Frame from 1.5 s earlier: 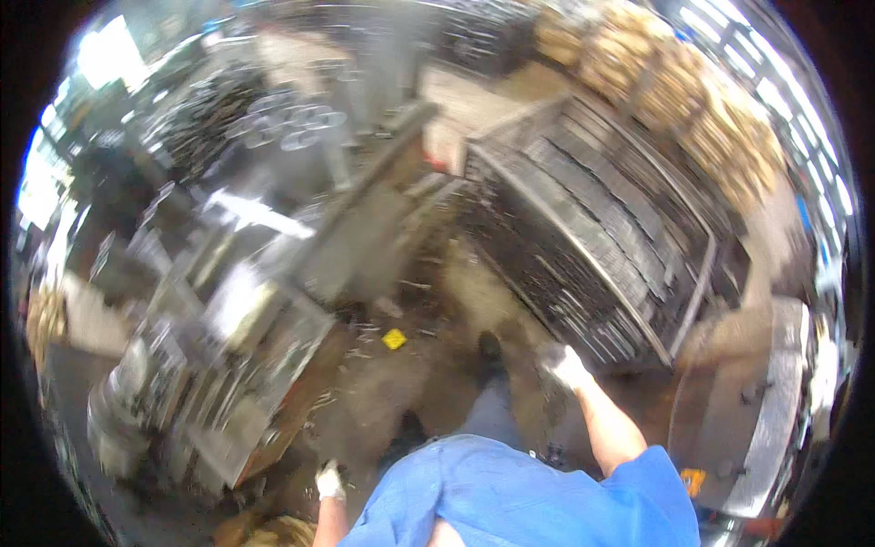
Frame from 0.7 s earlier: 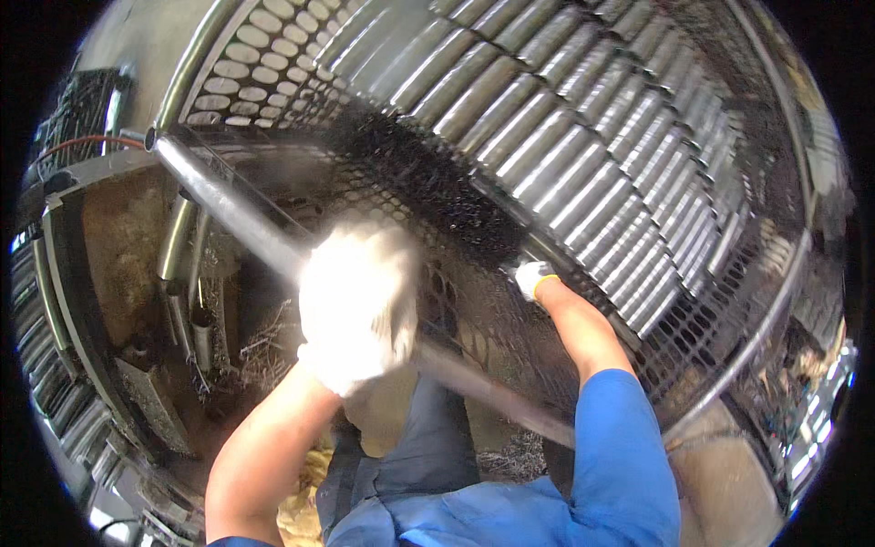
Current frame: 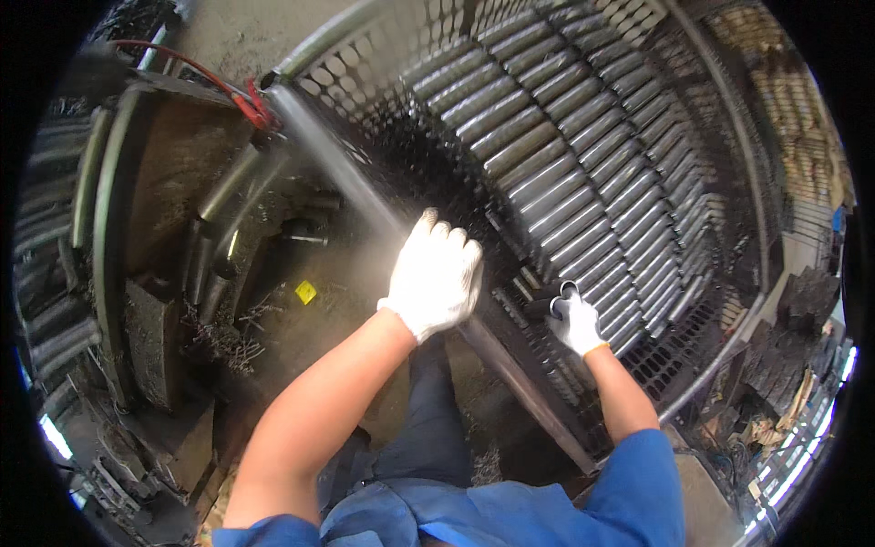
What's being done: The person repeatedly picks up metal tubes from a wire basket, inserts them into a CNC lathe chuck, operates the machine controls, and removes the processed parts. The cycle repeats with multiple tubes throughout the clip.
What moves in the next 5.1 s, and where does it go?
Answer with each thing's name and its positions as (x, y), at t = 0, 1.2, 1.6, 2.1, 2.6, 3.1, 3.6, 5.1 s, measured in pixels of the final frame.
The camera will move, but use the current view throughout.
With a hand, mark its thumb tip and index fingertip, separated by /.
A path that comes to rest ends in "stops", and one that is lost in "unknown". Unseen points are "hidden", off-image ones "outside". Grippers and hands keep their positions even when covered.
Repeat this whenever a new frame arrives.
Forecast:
steel tube: (550, 291) (146, 525) (143, 496) (142, 503) (142, 503) (142, 503) (142, 503) (104, 478)
steel tube: (544, 309) (153, 507) (148, 508) stops
left hand: (471, 267)/(466, 262) (159, 490)/(154, 486) (160, 465)/(151, 455) (177, 482)/(162, 475) (206, 489)/(198, 485) (156, 494)/(146, 491) (116, 465)/(97, 464) (105, 499)/(99, 485)
right hand: (548, 321)/(556, 315) (163, 511)/(156, 503) (162, 513)/(150, 503) (108, 429)/(89, 407) unknown

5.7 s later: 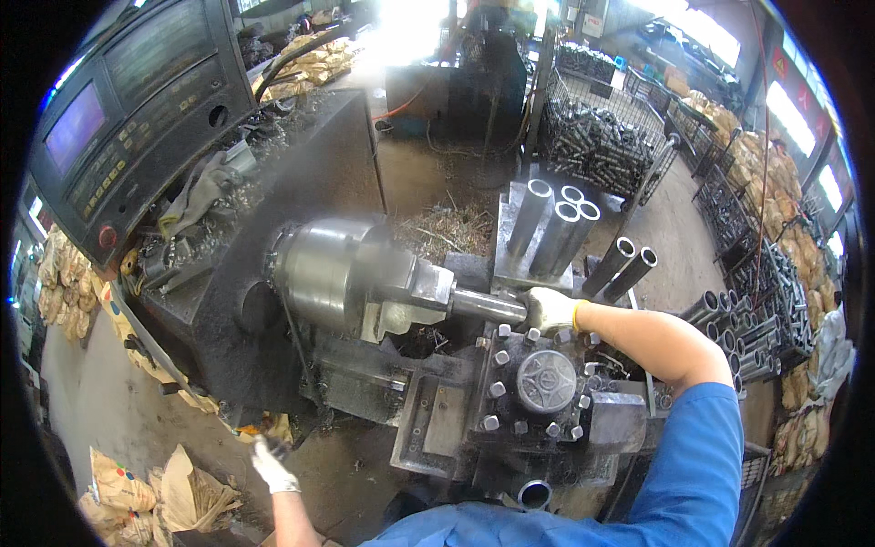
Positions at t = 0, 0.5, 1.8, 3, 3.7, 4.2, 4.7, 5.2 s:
steel tube: (488, 306) (456, 295) (454, 361) hidden hidden hidden hidden hidden
steel tube: (514, 316) (538, 315) outside hidden hidden hidden hidden hidden
left hand: (255, 438)/(263, 438) (220, 433)/(235, 443) (234, 391)/(218, 370) outside unknown
right hand: (518, 327)/(519, 316) (464, 313)/(450, 274) outside/(639, 486) unknown

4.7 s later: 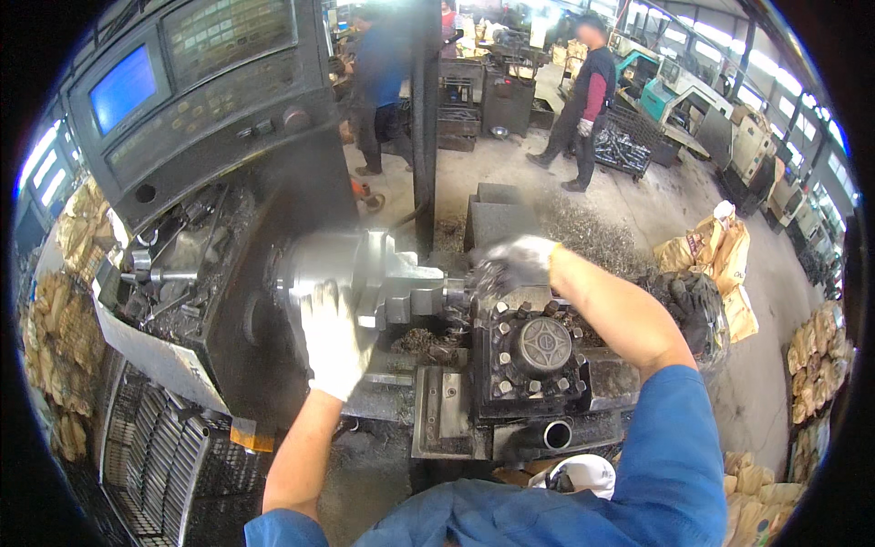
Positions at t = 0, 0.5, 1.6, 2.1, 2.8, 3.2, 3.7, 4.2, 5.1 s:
steel tube: (540, 439) (540, 439) (540, 439) (540, 439) (509, 353) (479, 294) (486, 293) (450, 292) (451, 289)
steel tube: (455, 291) (455, 291) (526, 246) (598, 500) (590, 342) hidden hidden hidden (627, 422)
left hand: (362, 340)/(334, 292) (356, 295)/(350, 239) (445, 310)/(449, 280) (439, 298)/(444, 264) (343, 402)/(341, 386) (270, 461)/(275, 459) (241, 459)/(257, 458) (242, 451)/(254, 455) (255, 189)/(228, 146)
right hand: (481, 263)/(473, 264) (553, 265)/(552, 261) (538, 287)/(541, 265) (594, 485)/(605, 478) (567, 370)/(569, 323) (526, 302)/(524, 293) (522, 309)/(511, 292) (450, 296)/(441, 270) (620, 408)/(615, 398)

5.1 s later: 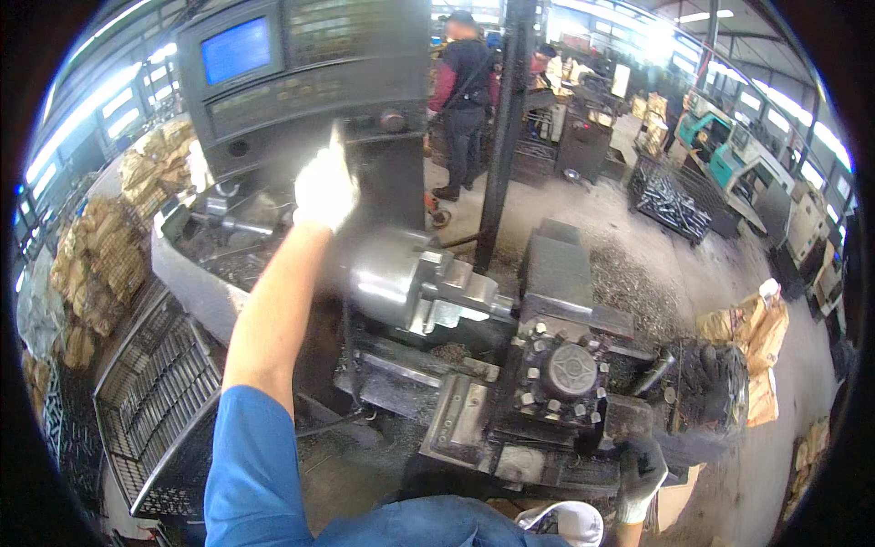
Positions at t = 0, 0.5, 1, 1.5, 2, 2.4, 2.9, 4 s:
steel tube: (634, 462) (534, 470) (337, 488) (308, 496) (285, 502) (269, 505) (190, 435) (251, 451)
left hand: (347, 170)/(330, 127) (376, 433)/(367, 420) outside unknown
right hand: (630, 451)/(628, 440) (527, 473)/(535, 453) (332, 494)/(330, 486) (331, 471)/(333, 466) (301, 509)/(303, 503) (270, 513)/(272, 507) (191, 438)/(191, 434) (250, 454)/(255, 451)

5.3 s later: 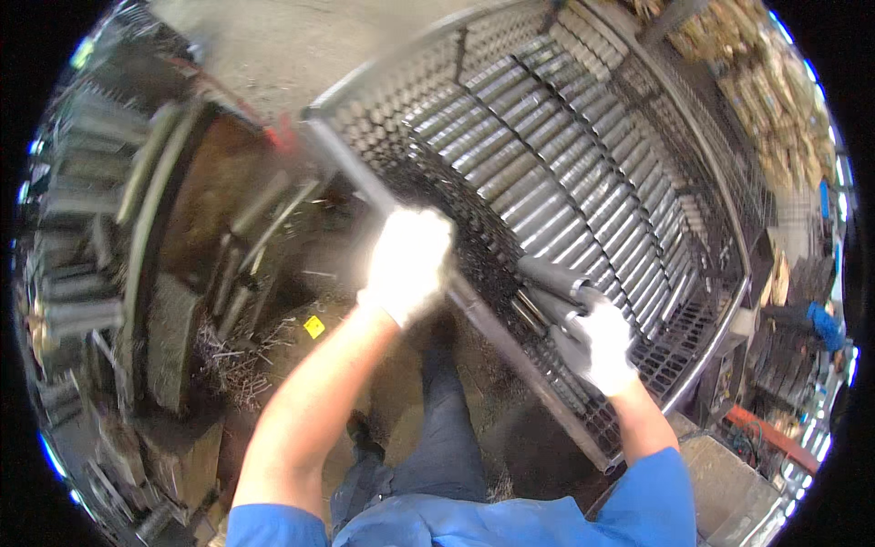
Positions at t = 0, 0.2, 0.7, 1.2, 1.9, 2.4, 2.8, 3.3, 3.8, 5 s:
steel tube: (96, 452) (96, 452) (96, 452) (96, 452) (96, 452) (96, 452) (96, 452) (98, 423) (95, 429) (88, 426)
steel tube: (554, 279) (449, 440) (206, 534) (140, 519) stops
steel tube: (554, 309) (482, 470) outside hidden (58, 407) stops
left hand: (438, 263)/(434, 247) (415, 402)/(409, 364) (239, 521)/(230, 505) (156, 497)/(152, 492) (173, 506)/(156, 492) (173, 517)/(163, 510) (123, 491)/(108, 489) (100, 439)/(90, 432) (108, 437)/(89, 429) (141, 502)/(116, 489)
right hand: (565, 328)/(555, 304) (520, 448)/(518, 449) outside unknown

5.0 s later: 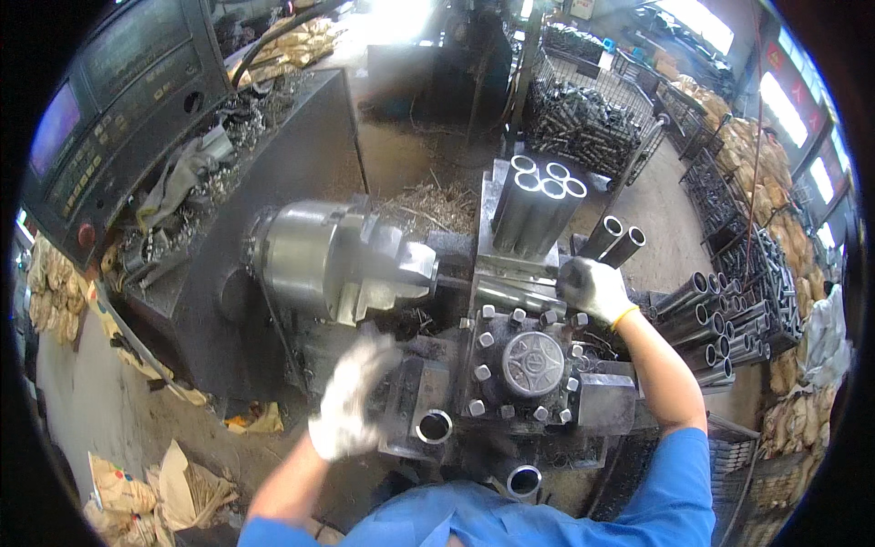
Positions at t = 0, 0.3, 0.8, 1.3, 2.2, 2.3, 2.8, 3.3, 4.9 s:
steel tube: (517, 295) (426, 297) hidden hidden hidden (489, 283) (649, 281) (665, 520) hidden
steel tube: (433, 428) (416, 375) (491, 254) (478, 286) (439, 282) (444, 285) (444, 285) (444, 285) hidden
left hand: (424, 412)/(411, 349) (451, 403)/(438, 375) (420, 399)/(406, 378) (283, 421)/(288, 418) (220, 426)/(231, 434) (222, 428)/(234, 432) (149, 270)/(121, 241) (183, 307)/(158, 278) outside
right hand: (554, 290)/(562, 273) (473, 312)/(426, 279) (553, 270)/(561, 250) (519, 310)/(524, 292) (477, 293)/(458, 249) (514, 299)/(508, 266) (626, 285)/(642, 265) (665, 493)/(706, 417) unknown

